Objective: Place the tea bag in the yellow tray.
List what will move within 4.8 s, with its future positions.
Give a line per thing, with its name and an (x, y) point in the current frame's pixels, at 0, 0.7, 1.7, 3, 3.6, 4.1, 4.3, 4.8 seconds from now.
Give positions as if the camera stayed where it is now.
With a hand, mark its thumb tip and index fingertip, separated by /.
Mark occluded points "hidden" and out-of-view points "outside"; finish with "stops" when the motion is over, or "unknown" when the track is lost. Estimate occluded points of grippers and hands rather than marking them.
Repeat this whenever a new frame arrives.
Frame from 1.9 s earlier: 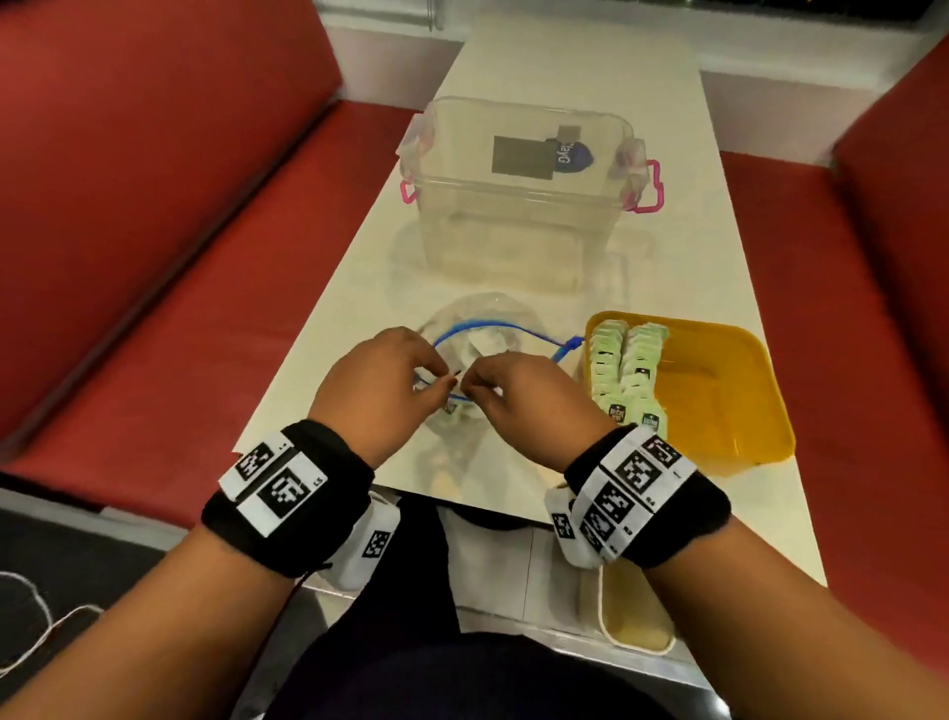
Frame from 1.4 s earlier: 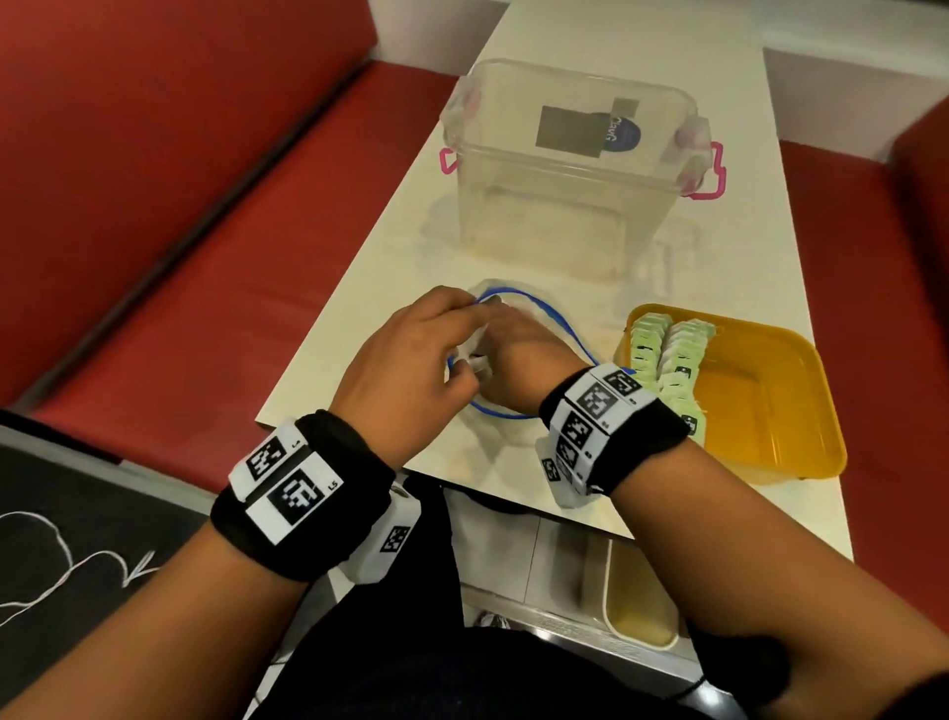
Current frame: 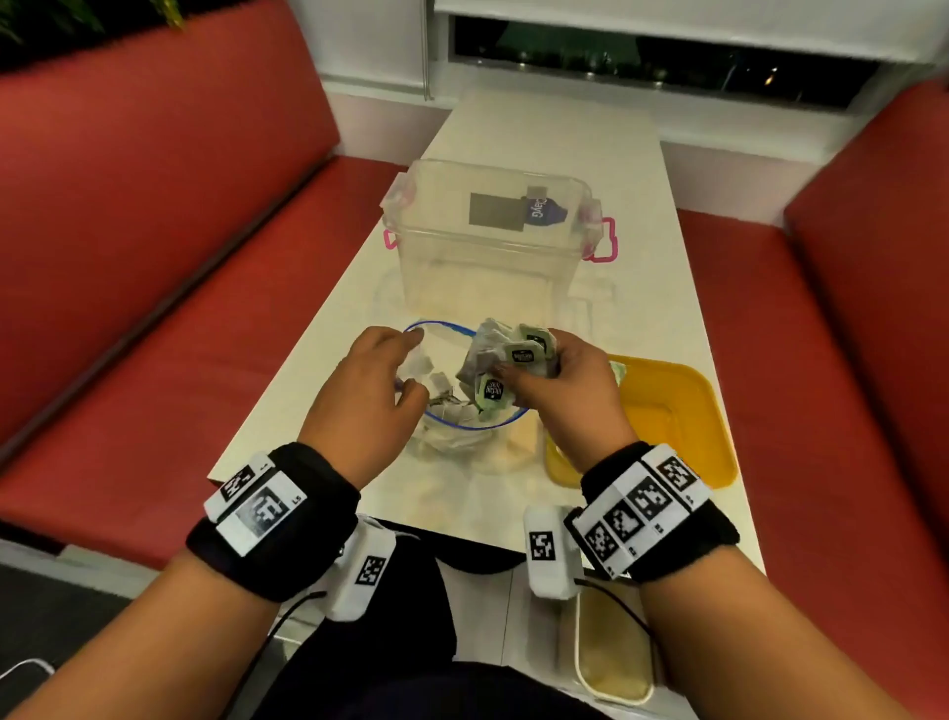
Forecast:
clear zip bag with blue seal: (460, 392) (418, 358) stops
bunch of green-tagged tea bags: (507, 361) (510, 303) (518, 338) (557, 364) (552, 366) (549, 366) (541, 355) (552, 344)
left hand: (413, 378)/(424, 331) (420, 272)/(435, 270) (537, 320)/(544, 329) (565, 371)/(540, 383) (562, 370)/(542, 376) (557, 368)/(540, 374) (555, 358)/(529, 368) (573, 347)/(553, 360)
right hand: (489, 363)/(500, 354) (512, 305)/(514, 279) (522, 328)/(522, 350) (643, 367)/(644, 367) (646, 363)/(646, 354) (639, 367)/(649, 362) (633, 349)/(644, 339) (605, 342)/(607, 340)

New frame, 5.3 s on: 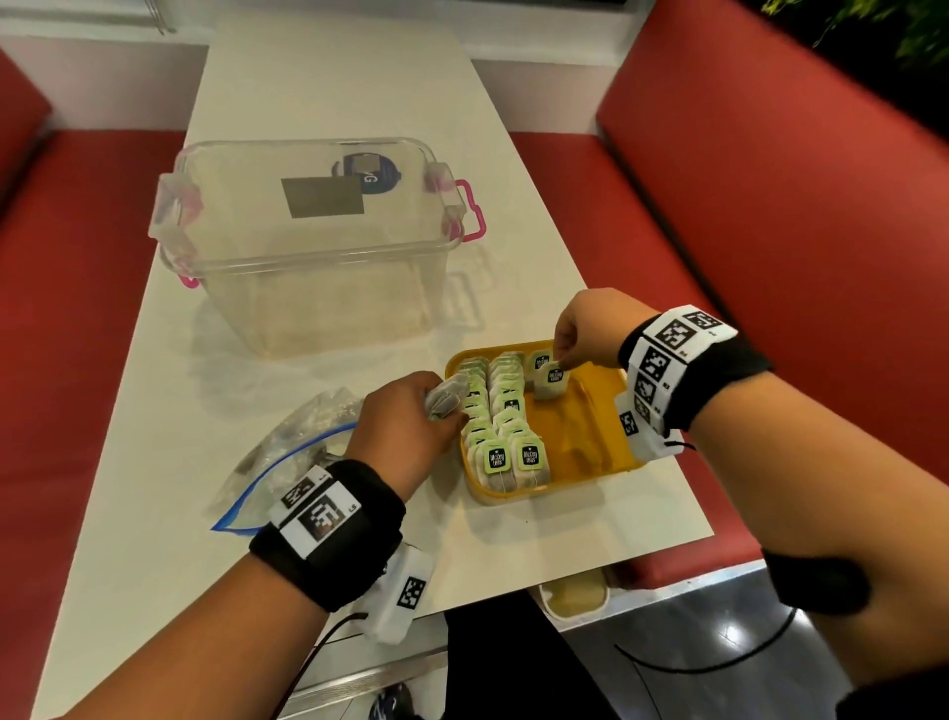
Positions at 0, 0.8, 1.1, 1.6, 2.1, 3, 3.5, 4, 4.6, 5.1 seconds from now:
bunch of green-tagged tea bags: (448, 395) (447, 387) (459, 388) (456, 408) (441, 431) (455, 415) (439, 429) (431, 426) (419, 396) (414, 401)
green-tagged tea bag: hidden hidden (465, 376) (495, 377) (478, 392) (506, 362) (541, 381) (534, 385) (519, 408) (519, 408)
green-tagged tea bag: hidden hidden hidden hidden hidden hidden hidden hidden (424, 388) (460, 407)
left hand: (462, 411)/(449, 416) (469, 402)/(452, 406) (491, 396)/(471, 394) (485, 406)/(466, 386) (453, 365)/(473, 393) (482, 386)/(480, 385) (465, 393)/(468, 393) (449, 379)/(456, 387) (406, 333)/(418, 343) (445, 376)/(446, 390)
right hand: (560, 361)/(562, 356) (520, 344)/(538, 342) (472, 356)/(468, 354) (511, 350)/(506, 349) (513, 340)/(490, 344) (518, 343)/(515, 337) (550, 366)/(544, 359) (538, 354)/(534, 346) (426, 383)/(446, 382) (461, 329)/(468, 333)

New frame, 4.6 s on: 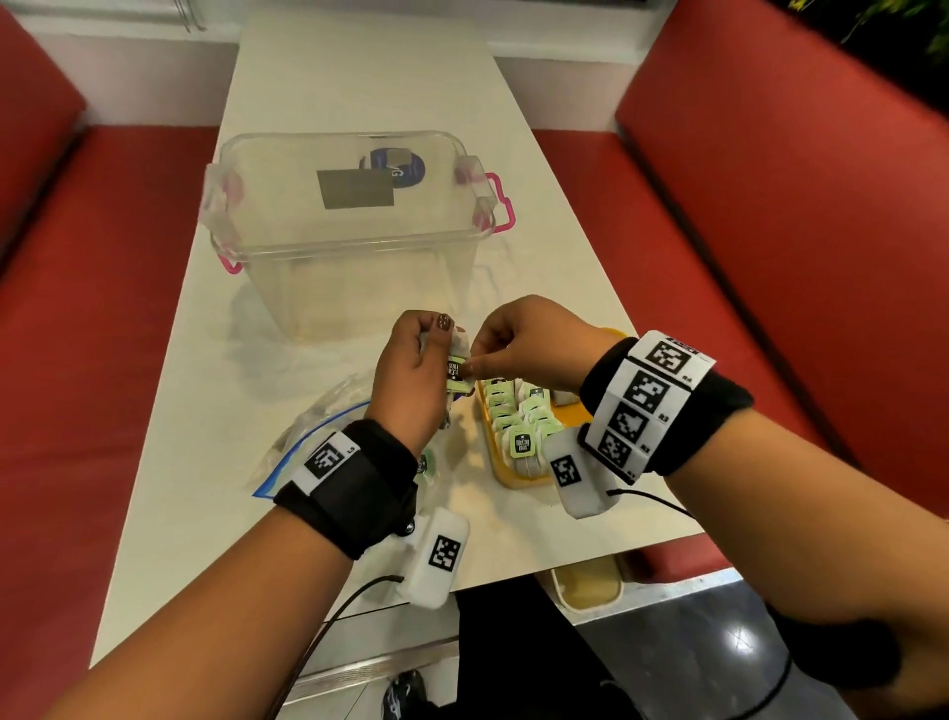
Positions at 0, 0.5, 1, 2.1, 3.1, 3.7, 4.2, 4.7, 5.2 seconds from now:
bunch of green-tagged tea bags: (452, 380) (448, 385) (440, 378) (471, 391) (468, 389) (447, 423) hidden hidden hidden
green-tagged tea bag: (458, 371) (493, 391) (480, 349) (585, 379) (557, 394) (557, 394) (557, 394) (557, 394) hidden
green-tagged tea bag: hidden hidden hidden hidden (471, 375) (477, 357) (506, 353) (543, 368) (560, 399)
left hand: (441, 318)/(451, 328) (478, 361)/(478, 375) (470, 354)/(468, 369) (493, 395)/(480, 381) (486, 375)/(464, 326) (439, 334)/(494, 367) (479, 350)/(479, 348) (469, 377)/(447, 371) (462, 366)/(453, 384)
right hand: (459, 367)/(478, 367) (494, 316)/(500, 320) (500, 343)/(507, 340) (578, 362)/(577, 355) (494, 359)/(501, 361) (511, 338)/(502, 329) (517, 333)/(516, 332) (556, 341)/(549, 342) (560, 369)/(558, 370)

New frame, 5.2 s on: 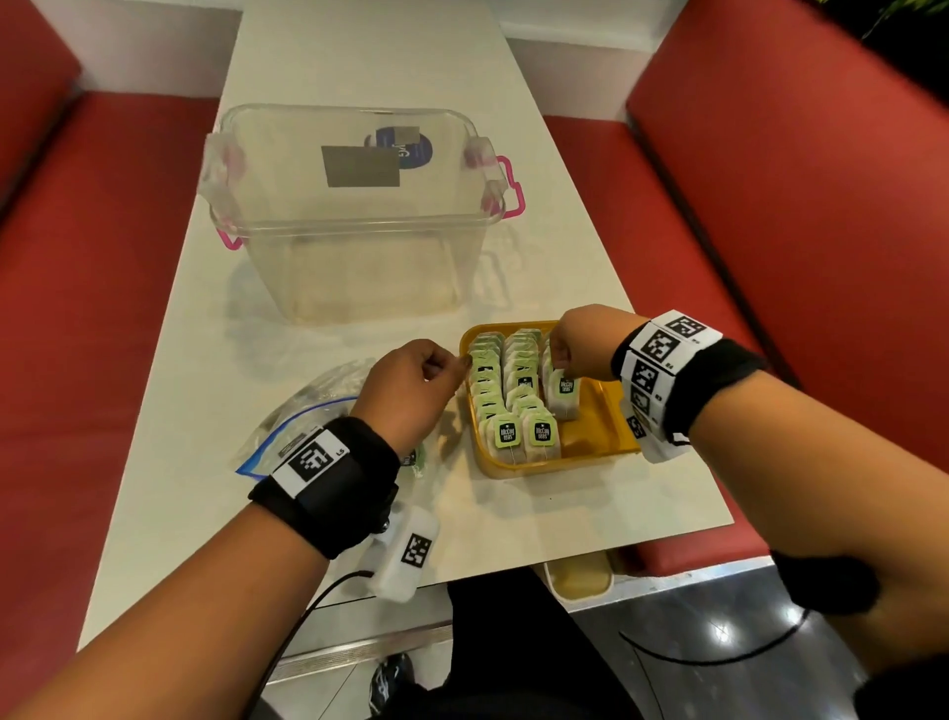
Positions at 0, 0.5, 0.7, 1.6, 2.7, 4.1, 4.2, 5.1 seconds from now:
clear zip bag with blue seal: (308, 416) (308, 416) (308, 416) (308, 416) (308, 416) (316, 458) (316, 457) (353, 445)
green-tagged tea bag: hidden (455, 400) (463, 406) (561, 375) (562, 411) stops
left hand: (465, 354)/(456, 372) (424, 291)/(461, 289) (426, 293)/(466, 285) (490, 385)/(459, 361) (475, 385)/(464, 363) (267, 482)/(284, 414) (262, 481)/(279, 413) (264, 449)/(307, 381)
right hand: (565, 361)/(562, 362) (463, 368)/(485, 372) (464, 382)/(475, 375) (574, 356)/(570, 353) (533, 354)/(545, 345) (287, 466)/(296, 451) (281, 465)/(284, 453) (318, 440)/(314, 430)

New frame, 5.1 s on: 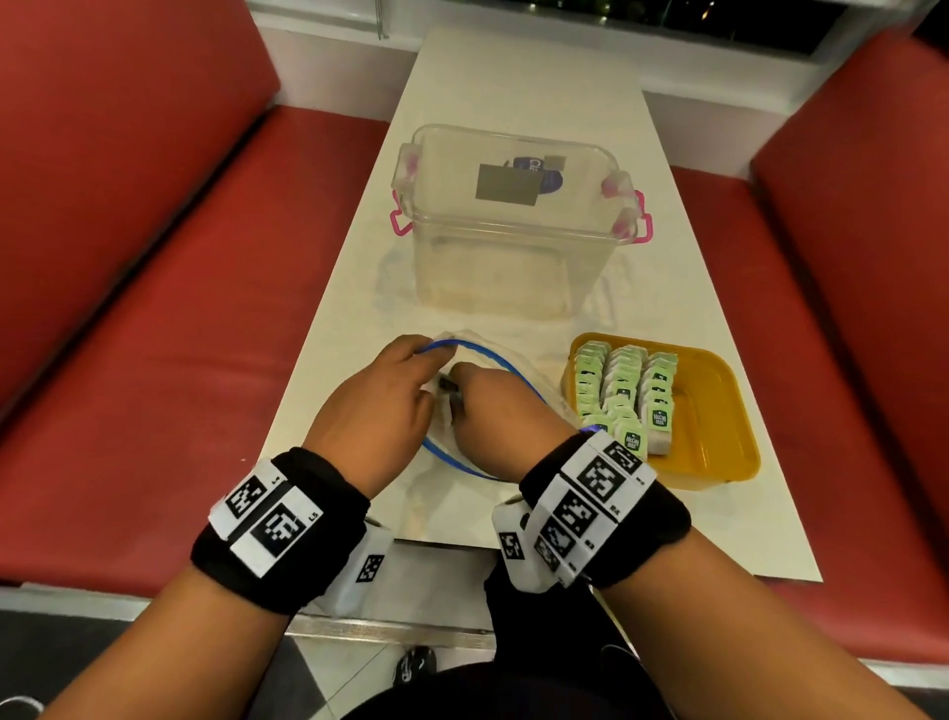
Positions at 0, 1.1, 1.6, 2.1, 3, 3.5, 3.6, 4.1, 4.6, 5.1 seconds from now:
clear zip bag with blue seal: (482, 404) (517, 438) stops
bunch of green-tagged tea bags: (451, 389) (519, 275) (517, 312) (502, 343) (533, 368) (540, 379) (540, 381) (567, 390) stops
green-tagged tea bag: hidden hidden hidden (536, 304) (686, 429) (663, 437) (664, 437) (674, 435) stops
green-tagged tea bag: hidden hidden hidden hidden hidden hidden hidden (576, 366) (631, 355) (678, 451)
left hand: (415, 390)/(455, 344) (485, 268)/(472, 242) (516, 293)/(547, 296) (517, 322)/(536, 337) (542, 349)/(553, 359) (551, 368)/(556, 383) (552, 370)/(557, 385) (590, 380)/(589, 395) (584, 400)/(583, 397) (575, 403)/(578, 402)
right hand: (454, 394)/(448, 387) (524, 281)/(502, 275) (520, 311)/(508, 323) (531, 318)/(547, 313) (689, 403)/(683, 401) (675, 411)/(673, 407) (672, 408)/(672, 406) (586, 351)/(581, 341) (650, 343)/(645, 339) (676, 440)/(680, 436)

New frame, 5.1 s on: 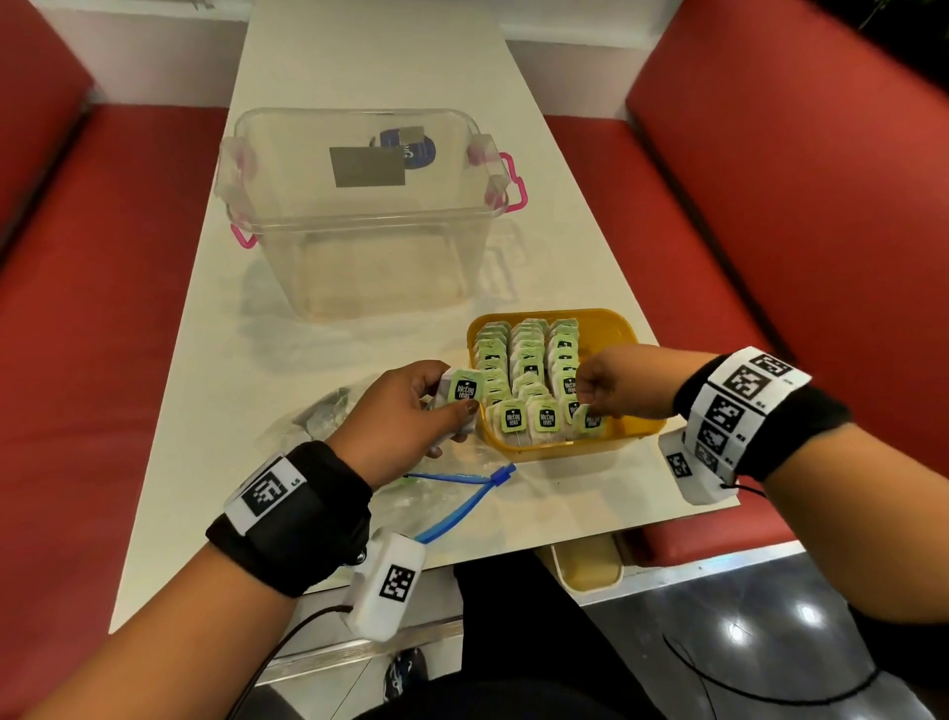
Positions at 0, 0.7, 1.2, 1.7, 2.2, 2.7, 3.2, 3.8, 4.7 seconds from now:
green-tagged tea bag: hidden hidden hidden (497, 381) (510, 375) (585, 424) (580, 418) stops
left hand: (473, 401)/(475, 399) (473, 399)/(476, 398) (462, 400)/(477, 392) (488, 392)/(488, 374) (502, 399)/(496, 390) (490, 389)/(465, 395) (489, 390)/(475, 400) (445, 378)/(462, 386) (491, 392)/(469, 351)
right hand: (586, 408)/(588, 405) (582, 422)/(572, 394) (579, 408)/(584, 387) (506, 363)/(513, 348) (518, 359)/(517, 353) (583, 417)/(577, 407) (579, 430)/(569, 418) (582, 399)/(577, 380) (563, 379)/(567, 375)

